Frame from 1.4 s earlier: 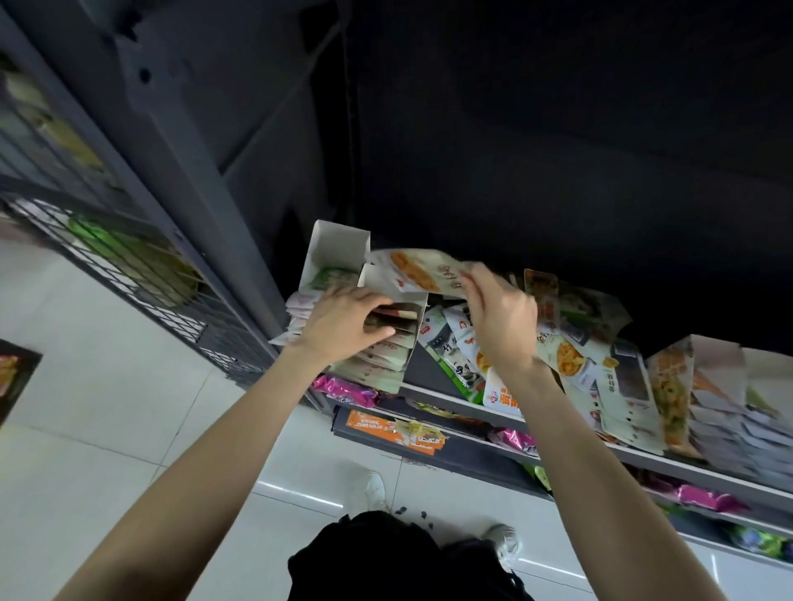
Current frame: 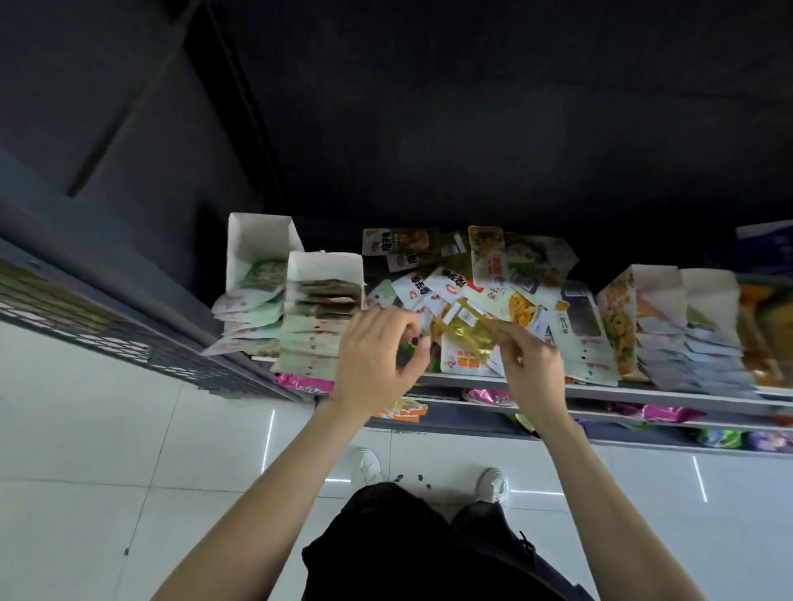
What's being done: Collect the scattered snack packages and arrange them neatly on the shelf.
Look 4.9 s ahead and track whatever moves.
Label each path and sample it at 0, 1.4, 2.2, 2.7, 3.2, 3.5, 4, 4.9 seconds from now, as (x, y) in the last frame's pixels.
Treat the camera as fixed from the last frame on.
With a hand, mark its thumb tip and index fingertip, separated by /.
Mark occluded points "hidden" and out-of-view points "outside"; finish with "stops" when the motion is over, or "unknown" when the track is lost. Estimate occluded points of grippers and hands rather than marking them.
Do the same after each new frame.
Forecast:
pale green enoki mushroom packet: (582, 330) (523, 346) (457, 316) (328, 251) (332, 289) hidden hidden hidden
left hand: (421, 332)/(414, 329) (498, 347)/(502, 351) (425, 331)/(423, 312) (303, 303)/(307, 284) (302, 304)/(304, 298) (336, 297)/(330, 286) (524, 357)/(517, 332) (502, 329)/(517, 315)
right hand: (504, 337)/(492, 323) (564, 369)/(561, 344) (485, 311)/(486, 292) (359, 249)/(357, 244) (370, 291)/(352, 290) (379, 286)/(367, 266) (555, 361)/(569, 330) (561, 364)/(557, 339)

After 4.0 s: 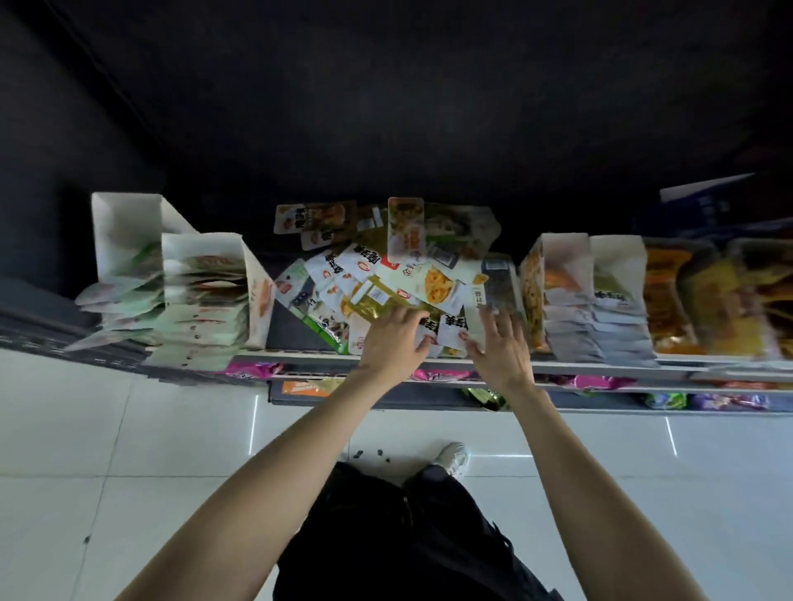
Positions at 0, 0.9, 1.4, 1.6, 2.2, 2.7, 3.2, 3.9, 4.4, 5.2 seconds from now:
pale green enoki mushroom packet: (425, 283) (444, 286) (418, 320) (417, 320) (314, 276) (186, 252) (199, 255) (206, 250) stops
pale green enoki mushroom packet: (496, 289) (496, 289) (496, 289) (496, 289) (496, 289) (496, 289) (496, 289) (496, 289) (482, 299) (473, 291)
left hand: (430, 334)/(426, 308) (417, 305)/(433, 290) (387, 338)/(393, 321) (412, 335)/(386, 312) (239, 272)/(247, 250) (182, 297)/(190, 285) (186, 289)/(192, 281) (328, 327)/(328, 318) (461, 326)/(447, 311) (450, 303)/(438, 278)
right hand: (466, 336)/(484, 304) (472, 339)/(472, 313) (456, 334)/(450, 318) (447, 336)/(441, 330) (347, 277)/(354, 260) (238, 241)/(223, 236) (237, 241)/(210, 228) (416, 316)/(408, 306) (465, 344)/(481, 313) (513, 275)/(509, 271)

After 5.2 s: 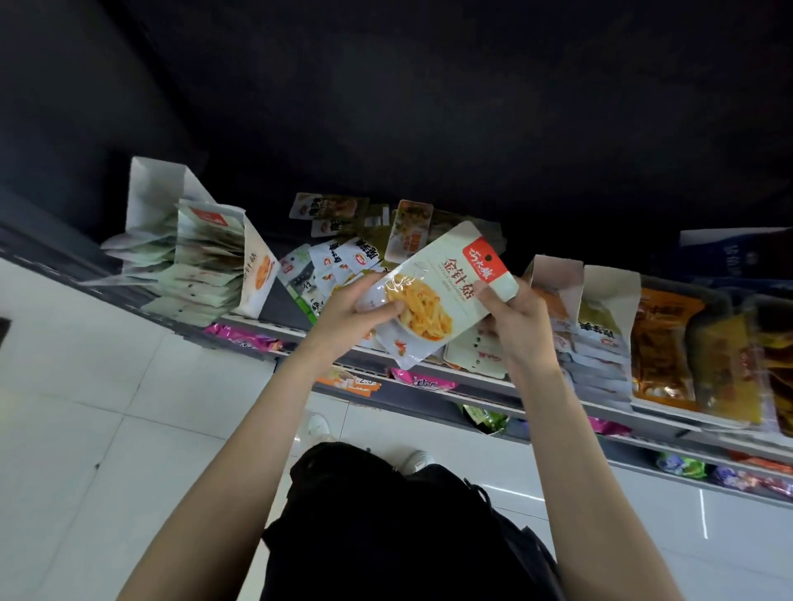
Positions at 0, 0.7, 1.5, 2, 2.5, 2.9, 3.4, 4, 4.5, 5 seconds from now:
pale green enoki mushroom packet: (440, 295) (272, 161) (225, 240) hidden hidden hidden hidden hidden hidden hidden
pale green enoki mushroom packet: (477, 348) (477, 348) (477, 348) (477, 348) (467, 311) (463, 313) (418, 295) (272, 210) (187, 199) (205, 229)
left hand: (405, 300)/(402, 275) (196, 237)/(191, 192) (182, 253)/(199, 241) (302, 292)/(302, 283) (424, 343)/(430, 319) (422, 341)/(425, 316) (394, 317)/(378, 262) (169, 250)/(162, 229) (194, 262)/(202, 241) (193, 252)/(200, 239)
right hand: (476, 284)/(472, 279) (281, 177)/(289, 176) (241, 221)/(223, 218) (393, 320)/(392, 303) (443, 351)/(466, 312) (435, 352)/(465, 319) (463, 285)/(462, 283) (304, 226)/(306, 220) (220, 189)/(222, 182) (236, 220)/(222, 215)

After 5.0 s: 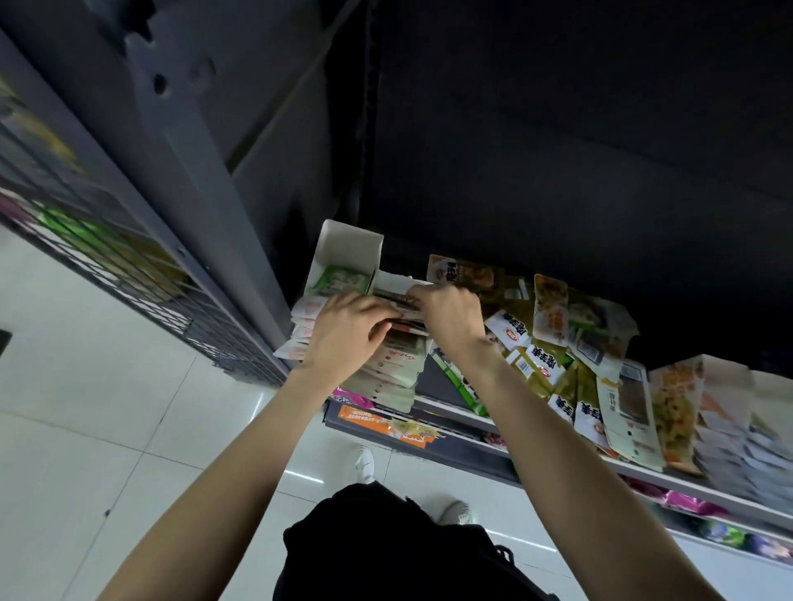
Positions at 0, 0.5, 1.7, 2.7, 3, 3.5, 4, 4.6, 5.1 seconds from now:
gold and white konjac packet: (544, 364) (544, 364) (542, 392) (573, 411) (510, 380) (608, 405) outside (769, 436) (787, 439)
left hand: (386, 327)/(397, 315) (532, 391)/(537, 382) (569, 393)/(540, 370) (560, 423)/(555, 393) (494, 395)/(489, 363) (593, 398)/(574, 372) (728, 432)/(698, 395) (716, 428)/(697, 392) (556, 422)/(552, 394)
right hand: (433, 297)/(411, 288) (592, 414)/(584, 399) (593, 447)/(609, 400) (611, 402)/(614, 416) (549, 368)/(543, 349) (665, 409)/(656, 420) outside (790, 450)/(776, 418) (602, 432)/(589, 399)

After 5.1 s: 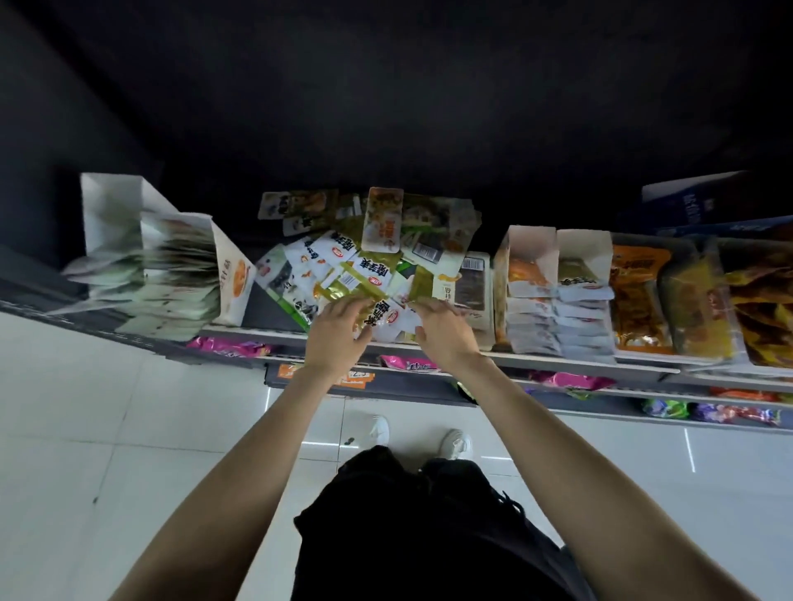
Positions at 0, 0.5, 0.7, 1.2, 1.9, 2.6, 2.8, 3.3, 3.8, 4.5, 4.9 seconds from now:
gold and white konjac packet: (411, 307) (416, 291) (448, 284) (642, 284) (582, 281) (578, 283) hidden hidden hidden hidden hidden
gold and white konjac packet: (352, 294) (352, 294) (352, 294) (352, 294) (352, 294) (376, 308) (384, 287) (501, 299) (596, 270) (590, 278) hidden
left hand: (371, 324)/(369, 299) (381, 312)/(365, 287) (395, 306)/(404, 282) (524, 274)/(523, 267) (487, 286)/(484, 269) (357, 323)/(369, 281) (357, 283)/(363, 277) (496, 289)/(485, 283) (518, 279)/(503, 253) (390, 298)/(385, 276) (330, 310)/(313, 302)
right hand: (418, 324)/(409, 296) (461, 276)/(459, 273) (504, 290)/(500, 301) (684, 300)/(677, 312) (578, 299)/(569, 277) (405, 309)/(399, 282) (408, 294)/(406, 280) (535, 306)/(541, 293) (647, 285)/(634, 274) (453, 310)/(439, 284) (386, 322)/(387, 296)

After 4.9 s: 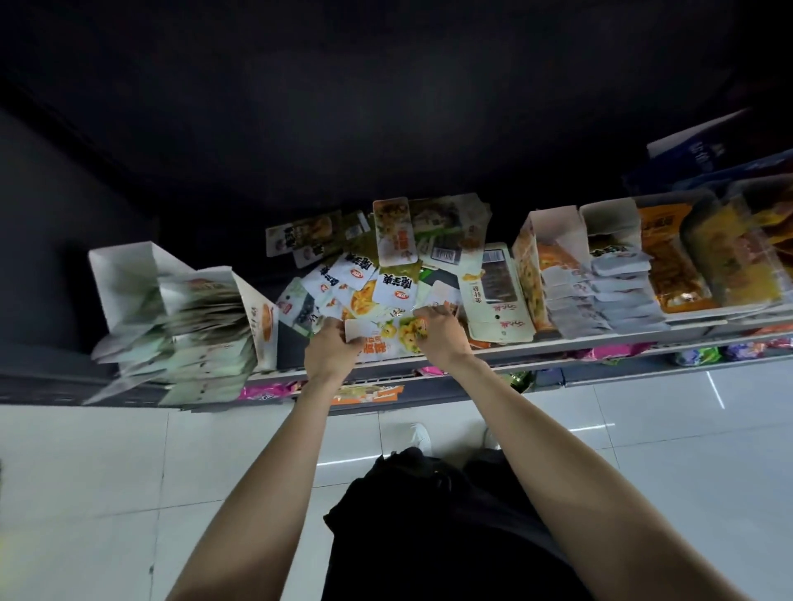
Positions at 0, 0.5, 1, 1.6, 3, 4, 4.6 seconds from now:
white and orange snack packet: (383, 337) (462, 290) (635, 225) (585, 243) hidden hidden hidden
white and orange snack packet: hidden hidden hidden hidden (429, 297) (566, 247) (569, 251)
left hand: (364, 335)/(344, 330) (471, 285)/(463, 249) (567, 228)/(563, 220) (525, 246)/(534, 228) (439, 275)/(429, 256) (541, 251)/(538, 240) (418, 281)/(411, 278)
right hand: (422, 334)/(416, 308) (474, 286)/(481, 260) (663, 222)/(656, 217) (587, 275)/(571, 247) (446, 288)/(445, 256) (605, 260)/(588, 249) (514, 302)/(496, 279)

